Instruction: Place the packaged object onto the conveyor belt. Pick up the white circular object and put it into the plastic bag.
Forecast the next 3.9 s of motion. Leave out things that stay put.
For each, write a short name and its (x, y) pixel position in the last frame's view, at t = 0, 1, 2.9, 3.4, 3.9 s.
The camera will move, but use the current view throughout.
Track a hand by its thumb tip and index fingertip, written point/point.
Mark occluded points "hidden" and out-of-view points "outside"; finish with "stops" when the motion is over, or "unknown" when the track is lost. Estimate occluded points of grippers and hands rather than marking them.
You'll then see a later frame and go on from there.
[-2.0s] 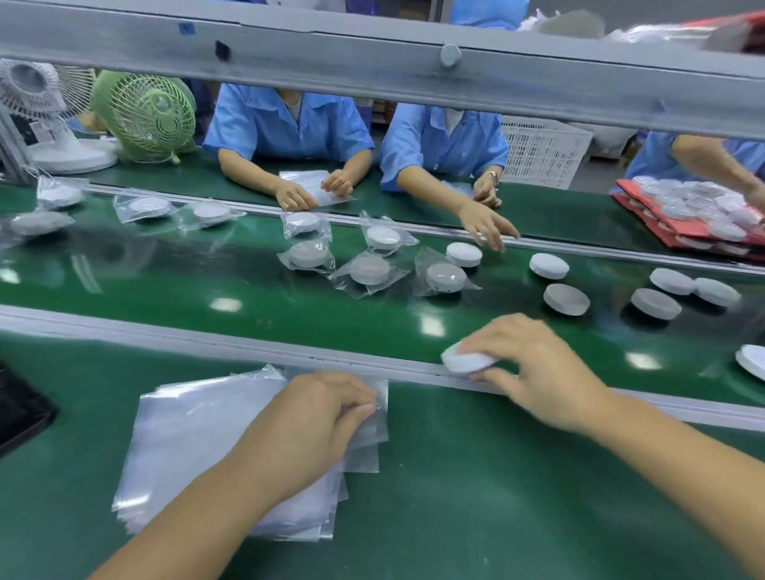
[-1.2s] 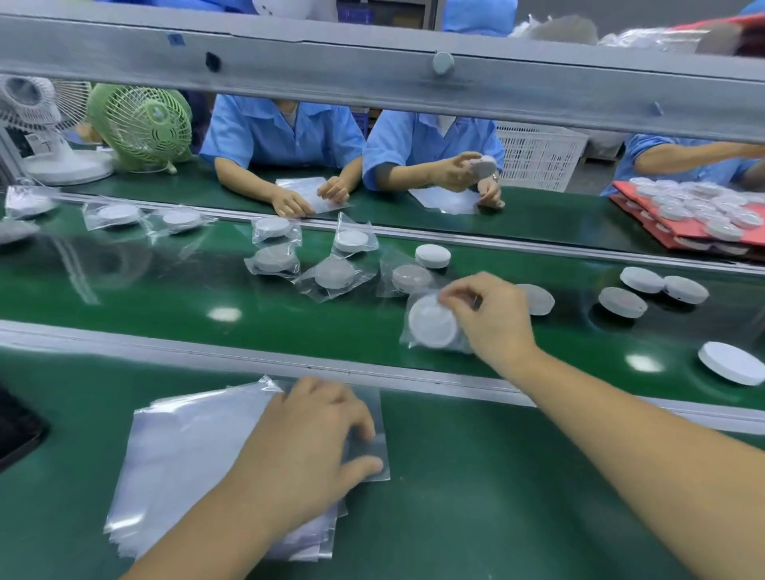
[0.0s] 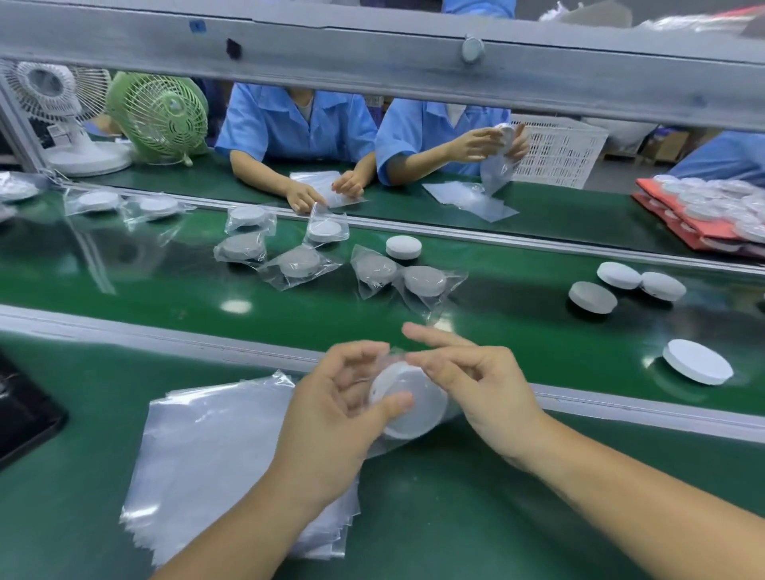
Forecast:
white round disc: (408, 399) (391, 256) stops
white round disc: (697, 361) (624, 332) (399, 285) stops
white round disc: hidden hidden hidden (423, 402) (397, 408)
clear plastic bag: (404, 407) (391, 257) stops
clear plastic bag: hidden (374, 428) (401, 287) stops
clear plastic bag: hidden hidden (371, 430) (392, 413) (400, 443)
left hand: (418, 396)/(391, 354) (389, 421)/(384, 432) (391, 430)/(386, 436) (392, 398)/(393, 396) (393, 375)/(380, 364)
right hand: (407, 370)/(404, 354) (610, 338)/(617, 320) unknown

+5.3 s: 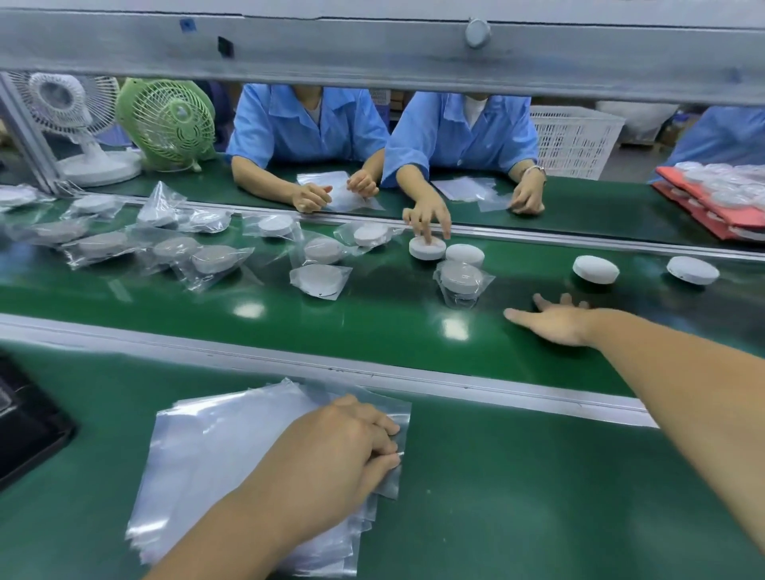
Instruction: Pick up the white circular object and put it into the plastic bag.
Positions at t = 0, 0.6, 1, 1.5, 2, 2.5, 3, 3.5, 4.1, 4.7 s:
right hand: (509, 302)/(540, 287) (623, 319)/(653, 318) (678, 320)/(733, 323) (460, 324)/(476, 290) (633, 327)/(689, 325) (406, 332)/(423, 294) (641, 332)/(690, 326) (384, 328)/(410, 290) (623, 329)/(664, 318) (394, 329)/(422, 295)

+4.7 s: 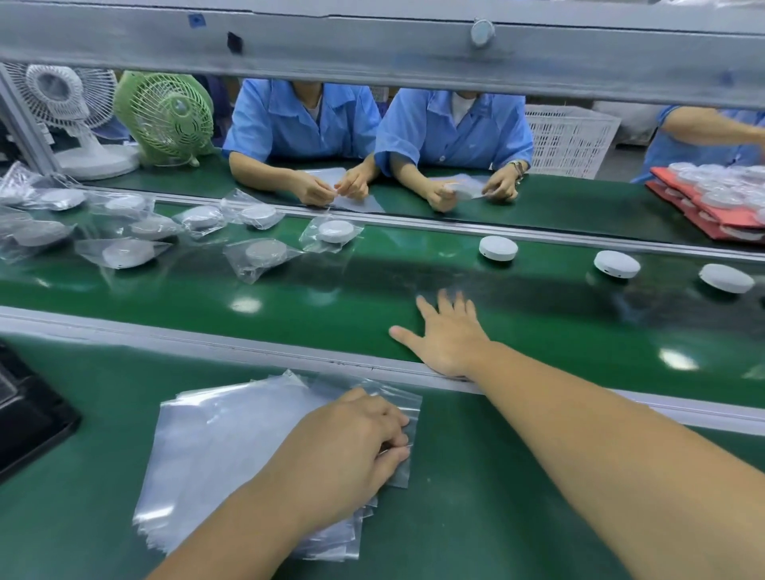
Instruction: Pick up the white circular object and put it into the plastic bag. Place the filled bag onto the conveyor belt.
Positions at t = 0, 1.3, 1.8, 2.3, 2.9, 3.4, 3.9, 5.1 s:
white round disc: hidden (764, 362) (764, 362) (660, 380) (412, 422) (425, 319) (421, 258) (421, 258)
clear plastic bag: (387, 434) (389, 433) (397, 434) (378, 426) (400, 425) (431, 317) (419, 266) (419, 266)
clear plastic bag: hidden hidden hidden hidden hidden (365, 443) (385, 428) (396, 425)
left hand: (414, 442)/(410, 443) (412, 441)/(409, 440) (415, 441)/(408, 442) (406, 431)/(404, 433) (410, 396)/(415, 393) (400, 399)/(379, 377) (406, 452)/(406, 443) (408, 441)/(409, 432)
right hand: (394, 324)/(421, 291) (365, 328)/(376, 292) (631, 318)/(677, 313) (703, 353)/(741, 336) (419, 427)/(423, 403) (443, 308)/(441, 302) (573, 315)/(603, 299) (644, 326)/(680, 317)

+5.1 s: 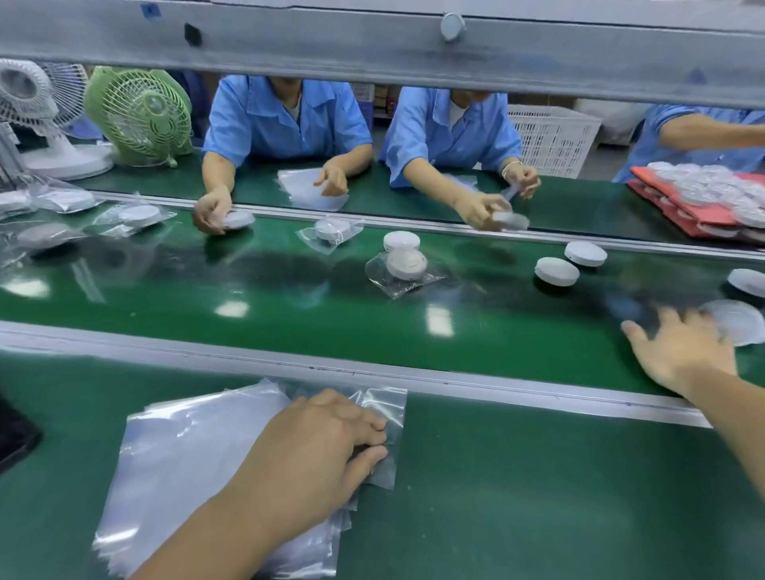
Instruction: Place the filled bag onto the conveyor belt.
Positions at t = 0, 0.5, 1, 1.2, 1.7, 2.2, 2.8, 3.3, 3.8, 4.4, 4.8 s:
white round disc: (732, 323) (732, 323) (732, 323) (732, 323) (618, 299) (390, 418) (487, 274) (477, 273) stops
white round disc: hidden hidden hidden hidden hidden (593, 320) (602, 310) (605, 307) (417, 441) (453, 303) (487, 284)
white round disc: hidden hidden hidden hidden (749, 352) (749, 352) (749, 352) (749, 352) (749, 352) (749, 352) (599, 383)
clear plastic bag: (372, 435) (369, 434) (378, 433) (378, 433) (379, 433) (383, 430) (492, 279) (479, 278) stops
clear plastic bag: hidden hidden hidden hidden hidden hidden (362, 434) (364, 447) (390, 438) (454, 312) (483, 288)
left hand: (388, 449)/(390, 439) (390, 447)/(393, 436) (391, 454)/(391, 444) (392, 451)/(391, 451) (387, 428)/(388, 434) (410, 429)/(404, 386) (398, 467)/(395, 448) (392, 439)/(398, 431) (384, 408)/(394, 409) (384, 437)/(362, 425) (385, 444)/(382, 440)
right hand: (625, 324)/(660, 314) (563, 314)/(590, 299) (488, 299)/(503, 272) (597, 322)/(622, 312) (598, 303)/(599, 294) (400, 401)/(408, 395) (511, 282)/(507, 290) (613, 317)/(607, 293) (445, 431)/(429, 419) (486, 294)/(480, 297) (561, 306)/(580, 301)

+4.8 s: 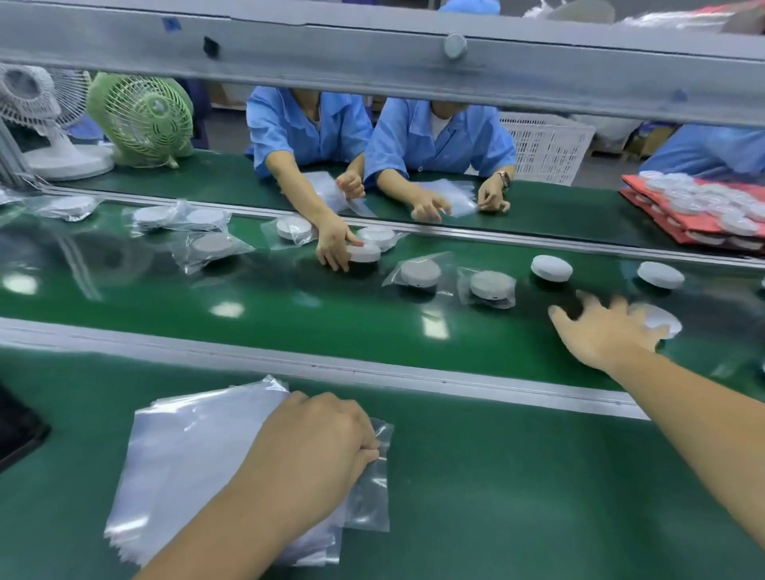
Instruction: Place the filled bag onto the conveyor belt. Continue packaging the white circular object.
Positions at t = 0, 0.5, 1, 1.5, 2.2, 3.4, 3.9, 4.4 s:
white round disc: (587, 375) (465, 402) (413, 399) (483, 404) (393, 435) (444, 277) stops
white round disc: (655, 321) (655, 321) (655, 321) (655, 321) (655, 321) (419, 421) (494, 284) (412, 286)
white round disc: hidden (753, 376) (753, 376) (753, 376) (753, 376) (753, 376) (753, 376) (572, 378)
clear plastic bag: (362, 475) (387, 433) (390, 434) (396, 457) (382, 418) (450, 282) stops
clear plastic bag: hidden hidden hidden hidden hidden (416, 428) (495, 284) (413, 292)
clear plastic bag: hidden hidden hidden hidden hidden (367, 498) (373, 462) (387, 441)
left hand: (385, 439)/(382, 436) (384, 405)/(395, 410) (422, 424)/(408, 358) (420, 448)/(427, 435) (387, 379)/(378, 360) (437, 450)/(422, 382) (411, 450)/(402, 442) (405, 437)/(405, 444)
right hand: (554, 309)/(572, 304) (469, 397)/(454, 374) (423, 388)/(429, 364) (489, 383)/(486, 375) (387, 391)/(385, 385) (430, 433)/(425, 390) (513, 301)/(496, 292) (546, 333)/(556, 357)

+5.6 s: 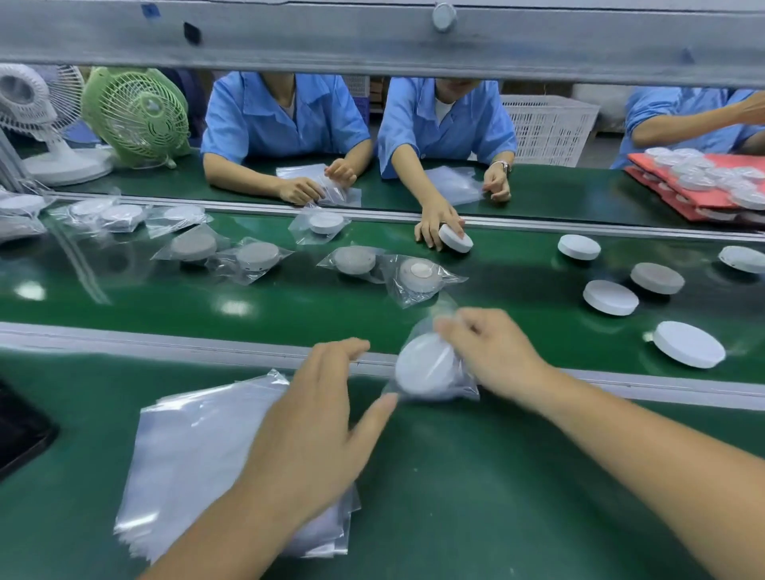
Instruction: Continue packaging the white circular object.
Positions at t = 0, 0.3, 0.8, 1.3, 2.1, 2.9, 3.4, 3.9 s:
white round disc: (427, 365) (463, 275) (430, 273) stops
white round disc: (611, 298) (611, 298) (534, 288) (476, 435) (481, 265) (451, 271) stops
white round disc: (688, 343) (688, 343) (688, 343) (688, 343) hidden (468, 421) (399, 422) (456, 278)
clear plastic bag: (432, 359) (460, 278) (427, 276) stops
clear plastic bag: hidden (339, 444) (382, 431) (433, 442) (478, 266) (451, 273) stops
clear plastic bag: hidden hidden hidden hidden (385, 442) (410, 424) (393, 430) (456, 283)
clear plastic bag: hidden hidden hidden hidden hidden (394, 485) (394, 485) (412, 439)
left hand: (400, 404)/(375, 352) (394, 435)/(385, 424) (399, 432)/(401, 438) (424, 415)/(429, 416) (415, 457)/(412, 432) (411, 412)/(420, 411) (394, 384)/(393, 362) (438, 502)/(436, 491)
right hand: (434, 321)/(457, 348) (490, 289)/(487, 293) (541, 279)/(545, 278) (479, 452)/(469, 413) (491, 276)/(484, 269) (494, 419)/(468, 401) (409, 419)/(400, 393) (493, 270)/(491, 287)

